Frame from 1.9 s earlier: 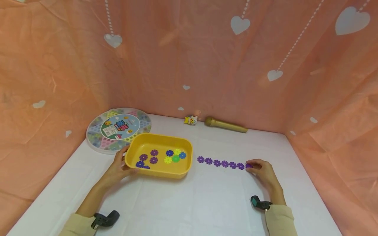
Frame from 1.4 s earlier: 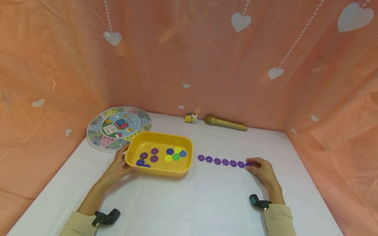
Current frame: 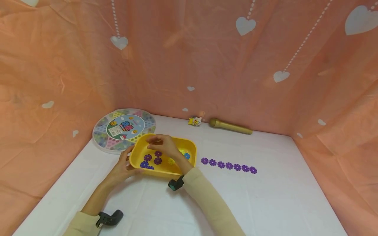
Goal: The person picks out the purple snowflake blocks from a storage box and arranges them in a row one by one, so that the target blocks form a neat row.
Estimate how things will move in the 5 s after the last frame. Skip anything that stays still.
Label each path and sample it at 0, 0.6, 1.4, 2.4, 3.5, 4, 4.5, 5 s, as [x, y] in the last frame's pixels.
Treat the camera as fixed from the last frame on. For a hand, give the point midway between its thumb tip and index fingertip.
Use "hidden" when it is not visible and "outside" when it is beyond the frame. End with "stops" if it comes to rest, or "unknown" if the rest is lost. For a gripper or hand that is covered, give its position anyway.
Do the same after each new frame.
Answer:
purple snowflake block: [148, 157] [148, 158] [147, 160] [205, 143] [262, 169] stops
right hand: [145, 143] [143, 158] [143, 162] [202, 143] [259, 170] [256, 159] [202, 139] [163, 139]

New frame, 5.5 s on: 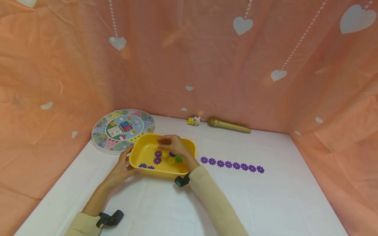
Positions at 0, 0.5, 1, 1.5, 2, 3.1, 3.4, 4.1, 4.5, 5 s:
purple snowflake block: [158, 154] [158, 154] [157, 156] [164, 147] [220, 143] [269, 169] stops
right hand: [155, 144] [155, 153] [153, 157] [161, 148] [217, 144] [265, 171] [264, 167] [191, 142] [166, 142] [150, 147]

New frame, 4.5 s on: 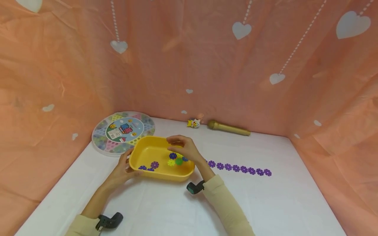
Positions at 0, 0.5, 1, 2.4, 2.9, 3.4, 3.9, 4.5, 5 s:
purple snowflake block: [155, 165] [155, 165] [155, 165] [154, 166] [154, 164] [156, 164] [157, 157] [195, 146] [237, 150]
right hand: [166, 144] [150, 149] [149, 158] [150, 167] [150, 166] [151, 166] [153, 159] [192, 146] [233, 151]

